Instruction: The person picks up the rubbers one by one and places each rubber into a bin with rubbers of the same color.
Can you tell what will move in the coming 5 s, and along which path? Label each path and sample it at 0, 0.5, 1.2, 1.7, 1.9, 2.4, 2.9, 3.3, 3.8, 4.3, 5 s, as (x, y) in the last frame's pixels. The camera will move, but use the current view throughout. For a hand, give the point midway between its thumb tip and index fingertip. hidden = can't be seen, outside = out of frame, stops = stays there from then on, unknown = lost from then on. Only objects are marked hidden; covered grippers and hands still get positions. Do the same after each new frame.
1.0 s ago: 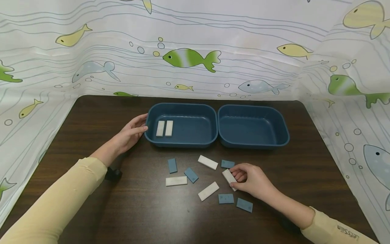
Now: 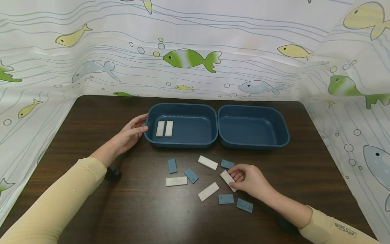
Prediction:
white rectangular rubber: (229, 180) (226, 179) (215, 155) (207, 140) (204, 136) (196, 129) (189, 125) (185, 123) (180, 123) (178, 124) (178, 126)
right hand: (227, 182) (223, 178) (213, 154) (204, 138) (201, 133) (193, 127) (186, 123) (183, 120) (177, 120) (176, 122) (176, 125)

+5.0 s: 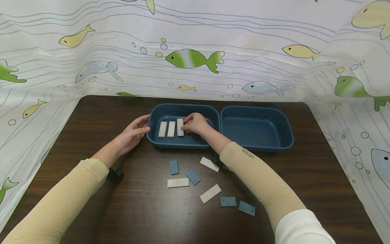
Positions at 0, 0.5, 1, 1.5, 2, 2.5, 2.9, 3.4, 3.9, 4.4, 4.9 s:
right hand: (178, 126) (179, 125) (178, 125) (178, 126) (179, 126) (179, 126) (179, 127) (179, 124) (180, 125) (192, 132) (205, 146)

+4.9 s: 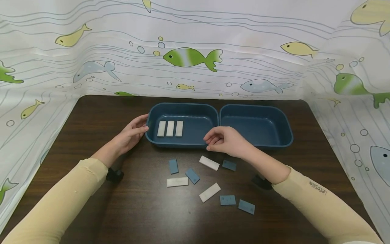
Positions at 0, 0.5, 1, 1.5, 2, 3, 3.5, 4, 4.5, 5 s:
white rectangular rubber: (209, 163) (209, 163) (209, 163) (208, 163) (209, 162) (209, 163) (210, 163) (212, 164) (210, 157) (207, 141)
right hand: (204, 145) (209, 157) (208, 161) (204, 161) (201, 162) (201, 164) (202, 164) (204, 163) (205, 152) (204, 135)

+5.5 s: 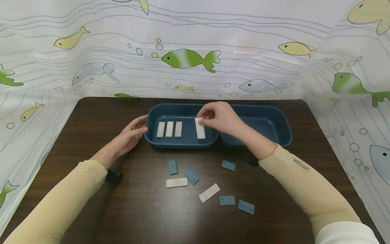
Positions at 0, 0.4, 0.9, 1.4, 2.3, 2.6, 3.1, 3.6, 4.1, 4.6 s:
white rectangular rubber: (200, 128) (195, 126) (190, 128) (189, 128) (186, 127) stops
right hand: (196, 121) (191, 119) (187, 121) (185, 121) stops

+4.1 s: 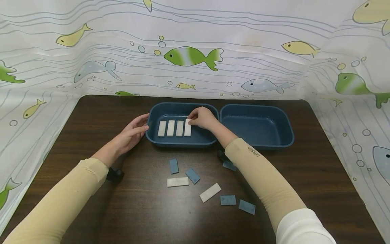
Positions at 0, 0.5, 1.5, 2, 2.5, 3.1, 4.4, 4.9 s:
right hand: (185, 121) (185, 121) (185, 122) (184, 124) (184, 119) (181, 125) (185, 163) (188, 177)

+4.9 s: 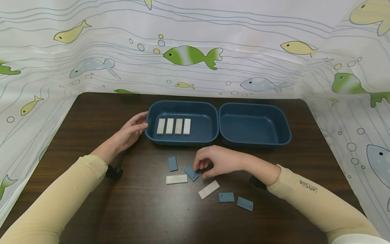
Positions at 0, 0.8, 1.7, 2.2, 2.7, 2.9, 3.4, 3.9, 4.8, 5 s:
white rectangular rubber: (209, 189) (209, 189) (208, 190) (207, 187) (207, 184) (207, 181) (208, 177) (205, 167) (199, 138) (198, 133)
right hand: (196, 176) (197, 192) (197, 199) (196, 194) (197, 187) (198, 183) (201, 176) (199, 166) (194, 133) (194, 127)

